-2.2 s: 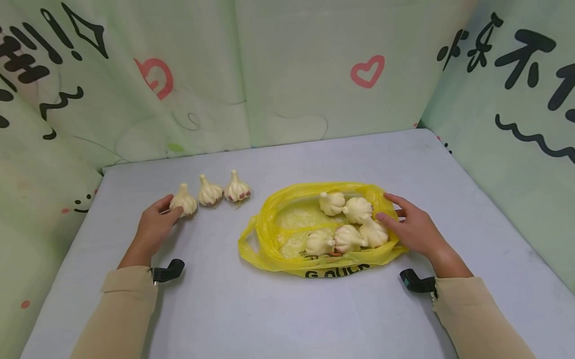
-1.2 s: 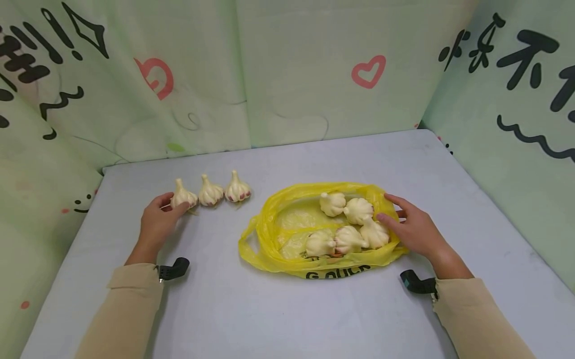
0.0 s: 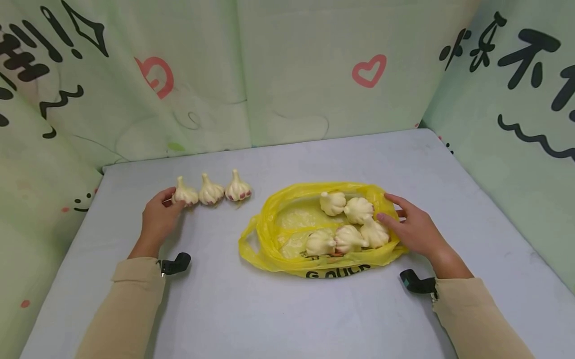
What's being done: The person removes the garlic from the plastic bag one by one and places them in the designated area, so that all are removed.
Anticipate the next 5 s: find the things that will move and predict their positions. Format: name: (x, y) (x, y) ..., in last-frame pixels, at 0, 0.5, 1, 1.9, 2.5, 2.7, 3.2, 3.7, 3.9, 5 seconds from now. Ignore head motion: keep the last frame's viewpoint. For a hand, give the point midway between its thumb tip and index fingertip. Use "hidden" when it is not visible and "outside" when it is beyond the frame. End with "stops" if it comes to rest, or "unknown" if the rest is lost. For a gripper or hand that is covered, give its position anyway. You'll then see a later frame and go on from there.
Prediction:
white garlic bulb: (320, 243) (320, 243) (320, 243) (320, 243) (320, 243) (320, 243) (322, 245) (322, 246) (320, 243) (294, 216)
left hand: (189, 194) (187, 194) (186, 183) (290, 202) (331, 234) (331, 238) (331, 243) (330, 243) (329, 240) (298, 215)

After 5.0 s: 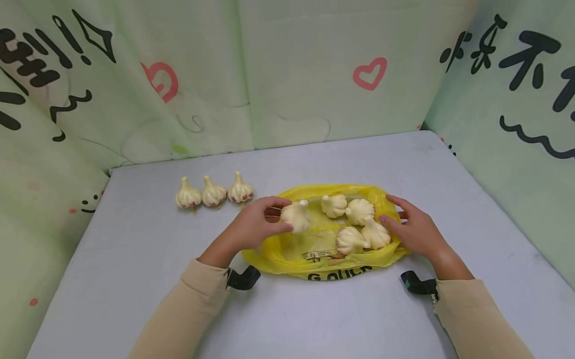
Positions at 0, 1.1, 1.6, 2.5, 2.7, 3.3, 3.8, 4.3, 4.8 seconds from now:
white garlic bulb: (296, 217) (239, 202) (204, 202) (158, 200) (155, 200) (152, 202) (159, 205) (162, 203) (163, 201)
left hand: (300, 215) (243, 202) (208, 201) (163, 203) (159, 202) (155, 202) (163, 204) stops

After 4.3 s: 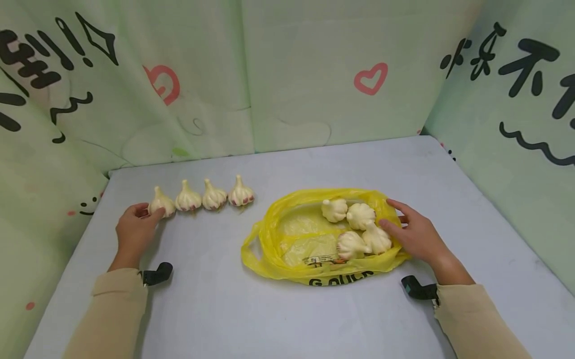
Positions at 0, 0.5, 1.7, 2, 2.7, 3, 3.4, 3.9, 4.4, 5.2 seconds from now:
left hand: (166, 206) (165, 204) (211, 182) (245, 187) (303, 206) (319, 214) (340, 222) (355, 237) (358, 243) (354, 240)

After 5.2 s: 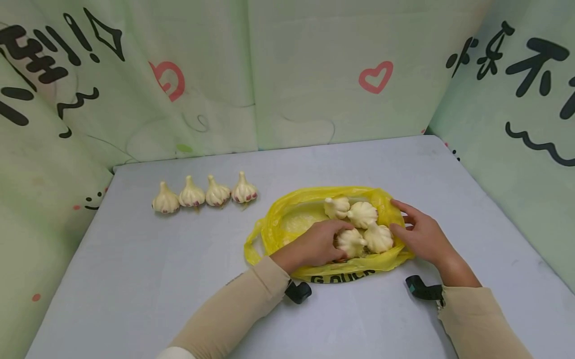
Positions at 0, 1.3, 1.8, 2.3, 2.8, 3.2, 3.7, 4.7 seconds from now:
white garlic bulb: (350, 242) (330, 222) (306, 211) (275, 197) (249, 196) (243, 200) (239, 202) (235, 209)
left hand: (357, 239) (335, 221) (311, 210) (280, 197) (254, 196) (249, 198) (249, 199) (246, 206)

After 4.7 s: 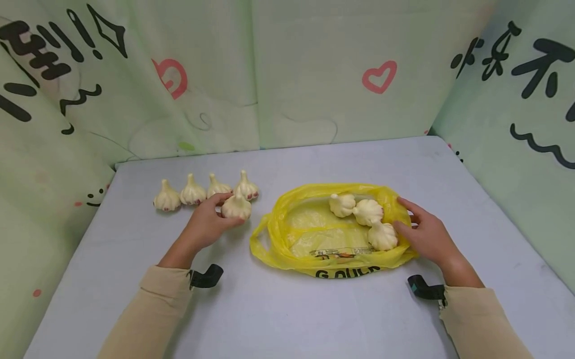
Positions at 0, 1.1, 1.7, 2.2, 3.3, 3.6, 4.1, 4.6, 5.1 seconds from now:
left hand: (247, 205) (248, 211) (250, 216) (250, 214) (255, 205) (286, 204) (328, 205) (343, 208) (348, 205)

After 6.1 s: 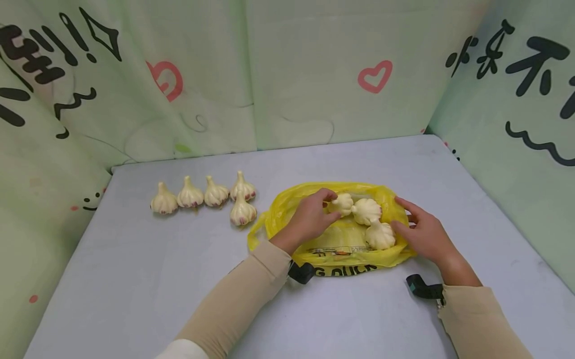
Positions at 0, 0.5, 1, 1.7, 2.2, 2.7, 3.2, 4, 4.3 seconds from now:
white garlic bulb: (341, 204) (341, 207) (339, 212) (344, 227) (344, 229) (344, 232) (342, 232) (326, 212) (310, 206)
left hand: (346, 205) (345, 208) (343, 212) (351, 226) (349, 227) (352, 230) (352, 229) (336, 212) (318, 203)

